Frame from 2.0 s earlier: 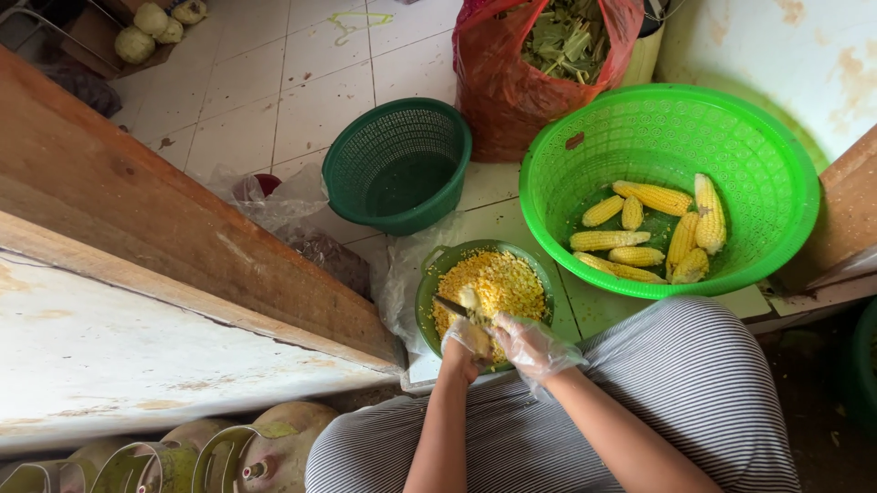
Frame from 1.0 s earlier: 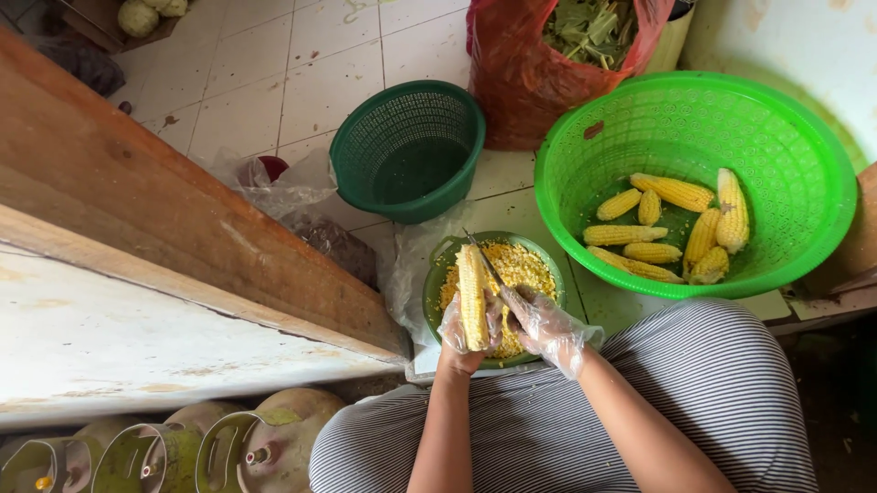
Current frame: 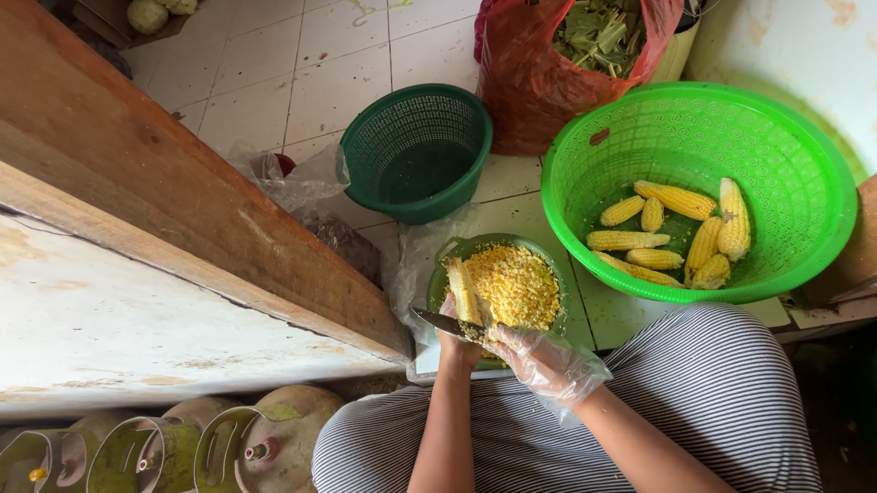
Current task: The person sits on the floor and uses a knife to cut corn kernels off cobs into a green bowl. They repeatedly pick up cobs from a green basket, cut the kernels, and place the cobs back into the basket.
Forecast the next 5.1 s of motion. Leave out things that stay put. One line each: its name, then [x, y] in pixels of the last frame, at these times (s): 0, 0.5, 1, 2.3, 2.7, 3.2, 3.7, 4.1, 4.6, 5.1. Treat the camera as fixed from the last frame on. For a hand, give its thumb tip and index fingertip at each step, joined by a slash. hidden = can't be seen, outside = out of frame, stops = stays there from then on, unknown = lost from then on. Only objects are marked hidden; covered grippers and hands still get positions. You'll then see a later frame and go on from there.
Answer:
kitchen knife with dark handle: [477, 334] [478, 323] [483, 309] [502, 301] [512, 289] [542, 292] [491, 318] [481, 327] [490, 316] [497, 302]
partly shelled corn cob: [465, 300] [478, 307] [483, 309] [477, 289] [473, 287] [502, 314] [473, 299] [464, 301] [476, 308] [498, 314]
left hand: [451, 291]/[469, 289] [463, 295]/[489, 301] [465, 302]/[489, 311] [474, 291]/[483, 287] [473, 287]/[477, 280] [471, 294]/[489, 300] [458, 292]/[476, 297] [448, 291]/[475, 298] [469, 299]/[484, 301] [505, 310]/[516, 306]
right hand: [500, 349]/[492, 342] [496, 335]/[494, 333] [505, 335]/[505, 335] [495, 317]/[493, 306] [494, 308]/[495, 306] [525, 278]/[521, 289] [518, 353]/[501, 336] [511, 345]/[499, 335] [508, 333]/[505, 318] [511, 316]/[505, 298]

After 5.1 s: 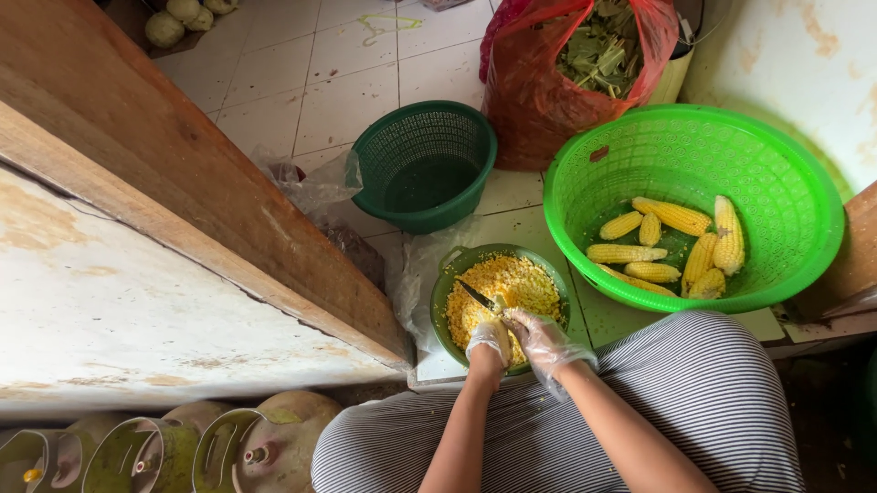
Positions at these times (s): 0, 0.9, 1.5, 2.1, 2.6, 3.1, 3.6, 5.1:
kitchen knife with dark handle: [499, 311] [496, 314] [492, 324] [509, 305] [505, 312] [487, 330] [495, 314] [488, 325]
partly shelled corn cob: [499, 323] [485, 313] [482, 314] [508, 329] [481, 311] [479, 313] [500, 326] [480, 323]
left hand: [506, 319]/[517, 316] [478, 308]/[492, 310] [472, 307]/[487, 311] [497, 321]/[516, 325] [463, 308]/[486, 307] [472, 310]/[487, 309] [486, 315]/[502, 322] [473, 313]/[486, 320]
right hand: [512, 325]/[507, 308] [538, 340]/[517, 322] [507, 340]/[504, 332] [514, 311]/[516, 314] [532, 333]/[517, 311] [525, 342]/[499, 325] [515, 327]/[505, 310] [524, 344]/[503, 325]

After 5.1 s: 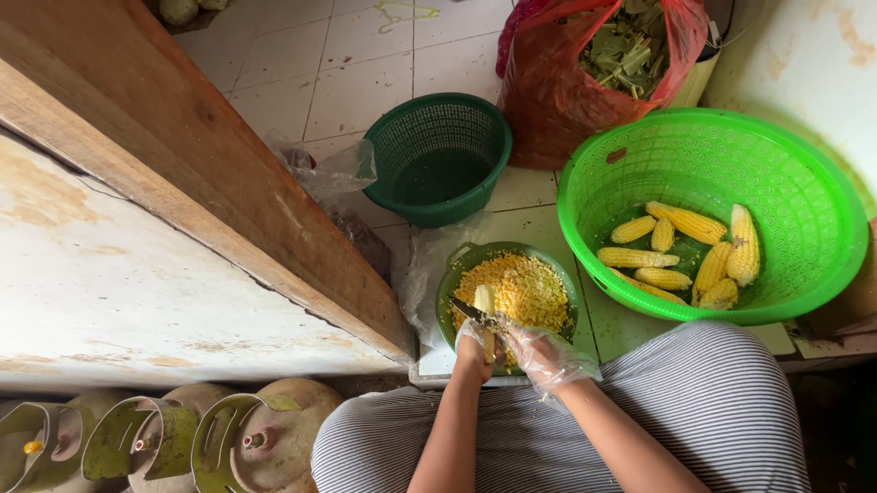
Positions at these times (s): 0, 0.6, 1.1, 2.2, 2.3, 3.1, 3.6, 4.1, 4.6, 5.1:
kitchen knife with dark handle: [493, 323] [512, 302] [525, 300] [496, 322] [498, 315] [513, 307] [513, 304] [492, 331] [492, 336] [495, 325]
partly shelled corn cob: [485, 320] [513, 335] [504, 319] [493, 323] [498, 327] [492, 316] [480, 309] [475, 310] [477, 313] [491, 319]
left hand: [478, 310]/[491, 318] [511, 326]/[523, 333] [492, 311]/[513, 320] [487, 314]/[504, 320] [491, 316]/[508, 323] [477, 302]/[502, 307] [466, 291]/[495, 297] [457, 293]/[484, 295] [462, 297]/[486, 299] [483, 302]/[498, 305]
right hand: [528, 344]/[508, 324] [522, 319]/[525, 300] [564, 319]/[548, 288] [515, 341]/[503, 326] [520, 338]/[517, 323] [527, 305]/[510, 314] [558, 303]/[524, 300] [538, 347]/[507, 330] [518, 350]/[497, 325] [520, 344]/[509, 329]

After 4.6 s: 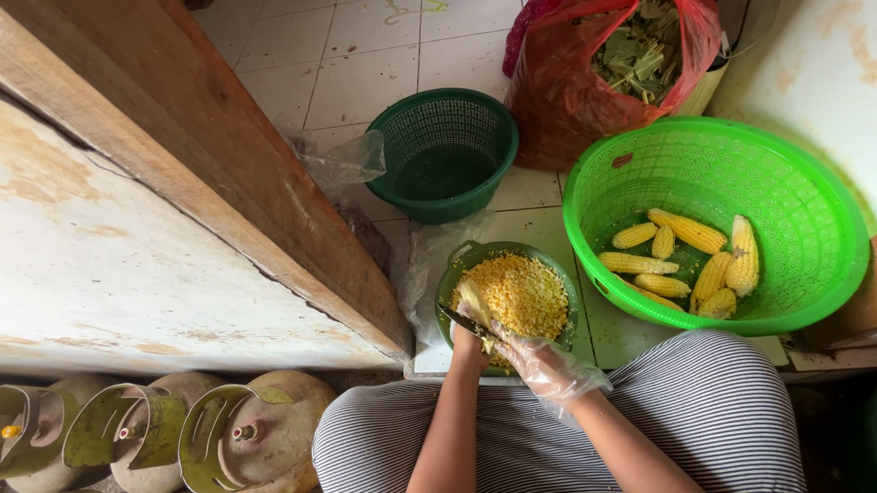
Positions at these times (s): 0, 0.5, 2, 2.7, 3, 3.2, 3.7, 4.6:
kitchen knife with dark handle: [489, 336] [493, 324] [504, 307] [506, 303] [497, 320] [500, 309] [535, 292] [519, 300]
partly shelled corn cob: [476, 312] [488, 319] [508, 328] [496, 314] [490, 308] [500, 313] [524, 332] [486, 308]
left hand: [461, 295]/[485, 298] [482, 301]/[496, 305] [504, 329]/[509, 313] [489, 301]/[505, 308] [482, 301]/[495, 307] [492, 305]/[503, 307] [528, 339]/[531, 331] [487, 304]/[491, 300]
right hand: [515, 351]/[495, 325] [517, 345]/[506, 329] [530, 327]/[521, 303] [546, 316]/[528, 293] [518, 338]/[500, 319] [523, 332]/[513, 303] [540, 305]/[545, 292] [529, 302]/[514, 291]

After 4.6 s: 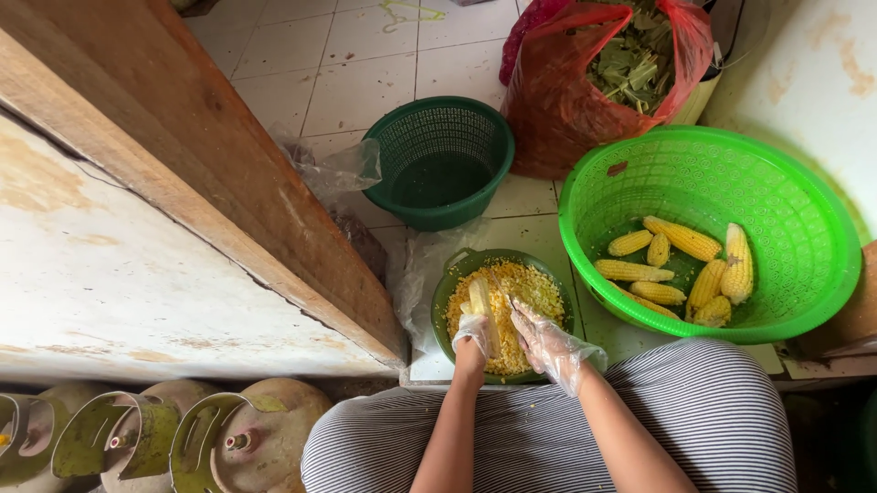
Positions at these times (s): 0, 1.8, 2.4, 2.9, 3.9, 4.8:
kitchen knife with dark handle: [515, 307] [514, 309] [482, 339] [502, 314] [512, 304] [489, 333]
partly shelled corn cob: [482, 315] [478, 310] [464, 307] [490, 310] [510, 334] [478, 314]
left hand: [483, 311]/[487, 307] [467, 304]/[482, 308] [459, 301]/[481, 303] [486, 311]/[505, 320] [513, 330]/[529, 341] [471, 310]/[487, 317]
right hand: [525, 309]/[510, 298] [530, 337]/[503, 324] [497, 351]/[485, 327] [523, 343]/[509, 320] [532, 325]/[516, 297] [523, 357]/[503, 336]

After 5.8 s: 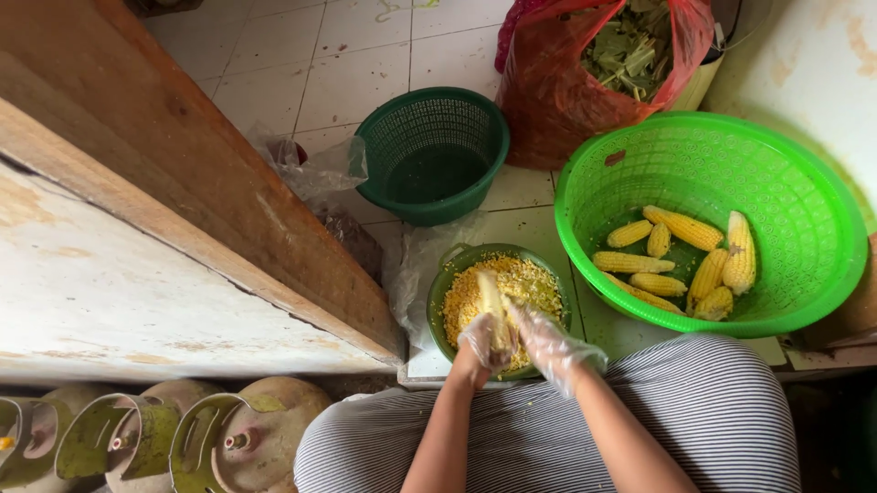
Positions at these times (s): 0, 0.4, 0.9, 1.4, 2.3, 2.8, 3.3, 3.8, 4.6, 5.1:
kitchen knife with dark handle: [513, 308] [486, 338] [492, 320] [524, 296] [510, 284] [520, 318] [475, 366] [478, 374] [755, 230] [836, 224]
partly shelled corn cob: [493, 311] [471, 309] [488, 317] [507, 330] [451, 272] [345, 379] [364, 458] hidden hidden hidden
left hand: [487, 313]/[505, 320] [469, 309]/[481, 314] [482, 313]/[496, 328] [498, 324]/[515, 331] [457, 313]/[444, 295] [333, 413]/[332, 401] [345, 467]/[346, 460] [376, 425]/[370, 400] [548, 292]/[549, 288] [661, 285]/[650, 286]
right hand: [517, 310]/[519, 325] [520, 357]/[504, 338] [526, 350]/[511, 329] [532, 307]/[533, 293] [501, 309]/[497, 285] [517, 326]/[502, 314] [496, 352]/[508, 369] [481, 378]/[498, 406] [745, 227]/[723, 214] [828, 218]/[814, 209]

